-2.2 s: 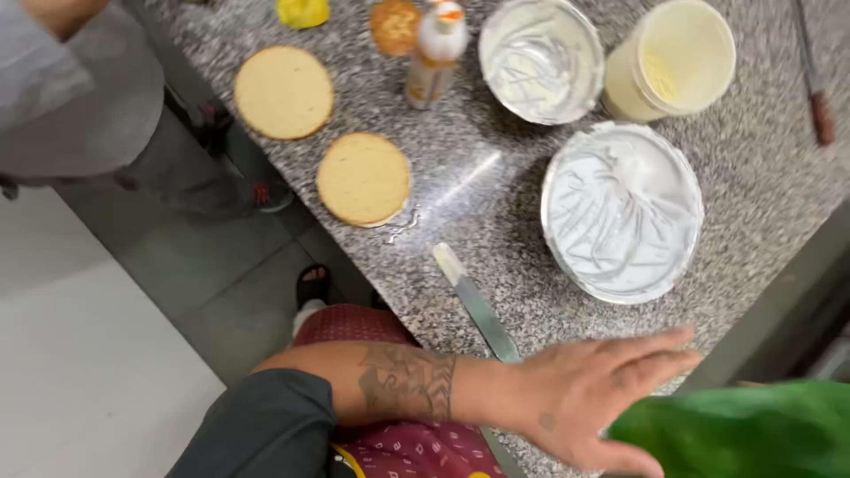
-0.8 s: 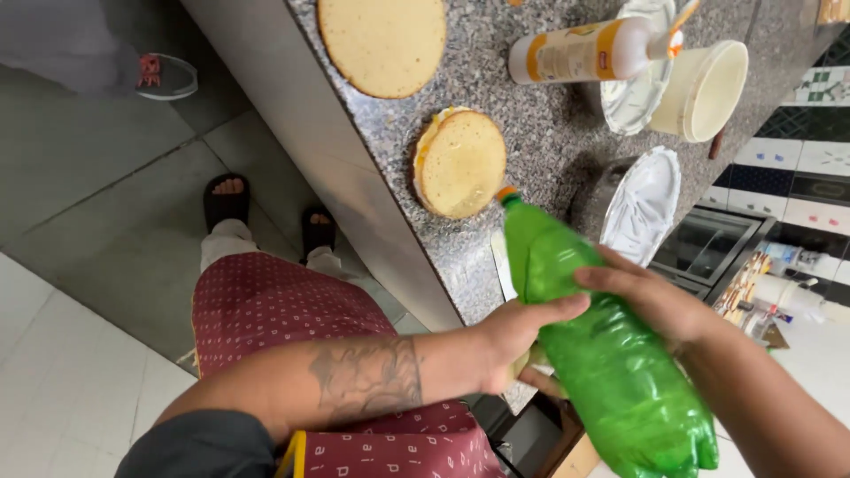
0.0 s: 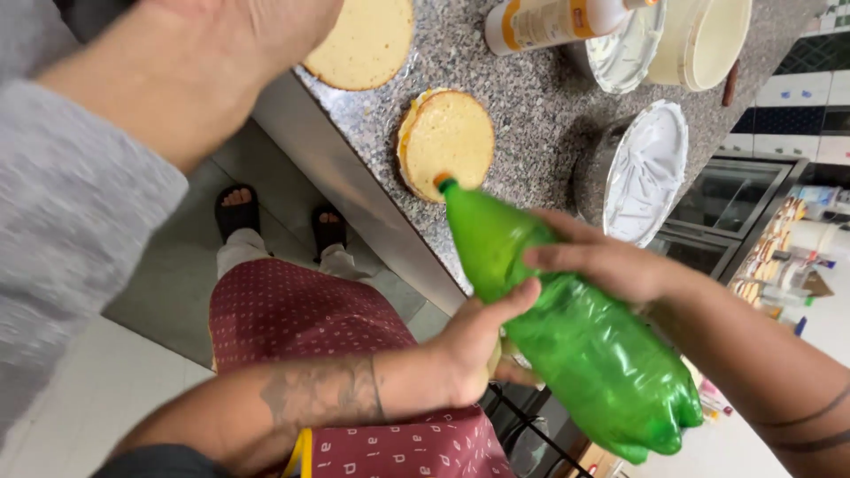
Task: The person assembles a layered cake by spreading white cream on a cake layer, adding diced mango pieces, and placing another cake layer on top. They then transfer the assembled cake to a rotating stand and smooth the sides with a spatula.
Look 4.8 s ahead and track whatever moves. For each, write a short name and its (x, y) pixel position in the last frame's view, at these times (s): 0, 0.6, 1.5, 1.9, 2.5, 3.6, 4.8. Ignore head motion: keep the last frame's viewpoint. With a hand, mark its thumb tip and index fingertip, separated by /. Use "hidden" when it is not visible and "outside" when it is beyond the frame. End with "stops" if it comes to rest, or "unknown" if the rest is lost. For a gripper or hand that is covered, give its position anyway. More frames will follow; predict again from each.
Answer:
green plastic bottle: (571, 325) (605, 341) (720, 267) (617, 271) stops
large steel bowl of white cream: (634, 179) (634, 179) (674, 173) (637, 182) stops
white bottle with orange label and flip cap: (558, 19) (558, 19) (558, 19) (558, 19) (506, 81) (574, 127) (574, 127)
black-handled icing spatula: (513, 275) (513, 275) (513, 275) (513, 275) (441, 306) outside outside
left hand: (539, 284)/(550, 288) (581, 330)/(563, 307) (595, 175)/(572, 174) (541, 84)/(520, 40) (485, 104)/(473, 68) (281, 283)/(277, 260) (205, 231)/(208, 217)
right hand: (538, 254)/(523, 220) (573, 316)/(558, 256) (661, 260)/(699, 284) (508, 294)/(527, 282) (436, 341)/(439, 337) outside outside

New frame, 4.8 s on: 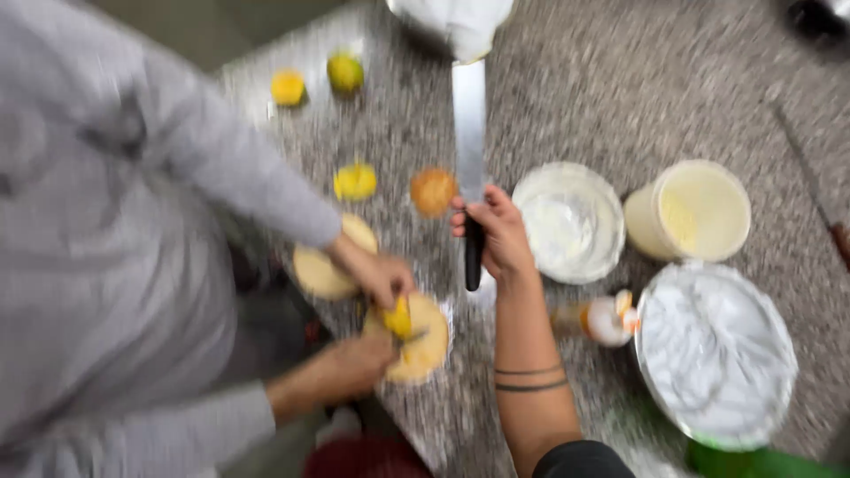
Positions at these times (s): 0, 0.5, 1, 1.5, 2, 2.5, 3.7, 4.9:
black-handled icing spatula: (470, 166) (515, 389) (507, 423) (502, 456) (477, 474) (509, 453) (489, 412) (550, 412)
left hand: (372, 370)/(376, 362) (283, 445)/(286, 451) (281, 445)/(282, 456) (270, 421)/(269, 426) (270, 411)/(269, 414) (280, 417)/(279, 421) (276, 400)/(276, 405) (310, 440)/(311, 452)
right hand: (475, 205)/(474, 187) (524, 404)/(521, 381) (520, 429)/(519, 407) (507, 450)/(507, 429) (487, 457)/(483, 451) (509, 438)/(505, 431) (493, 401)/(490, 398) (539, 394)/(534, 387)

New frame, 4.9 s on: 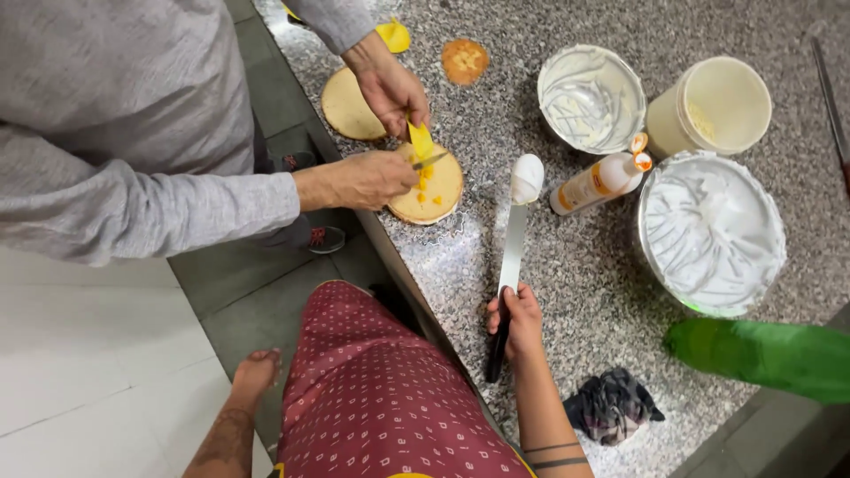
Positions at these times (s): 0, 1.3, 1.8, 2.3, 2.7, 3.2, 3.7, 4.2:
black-handled icing spatula: (510, 271) (519, 259) (527, 256) (533, 260) (527, 250) stops
left hand: (281, 347)/(280, 361) (323, 346)/(323, 354) (327, 349)/(324, 355) (327, 342)/(322, 345) (324, 344)/(321, 349) (331, 342)/(327, 347) (332, 338)/(327, 342) (332, 342)/(328, 350)
right hand: (508, 289)/(504, 284) (519, 278)/(515, 274) (527, 277)/(524, 272) (532, 280)/(527, 274) (526, 271)/(524, 267) stops

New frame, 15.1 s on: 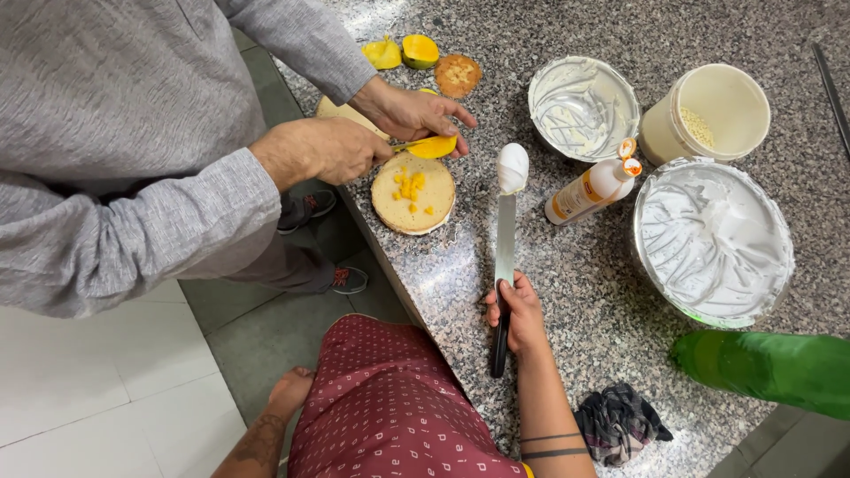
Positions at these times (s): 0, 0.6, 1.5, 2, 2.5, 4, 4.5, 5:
left hand: (315, 372)/(311, 376) (316, 371)/(312, 375) (318, 374)/(313, 375) (318, 376)/(317, 380) (319, 377)/(318, 382) (319, 384)/(317, 389) stops

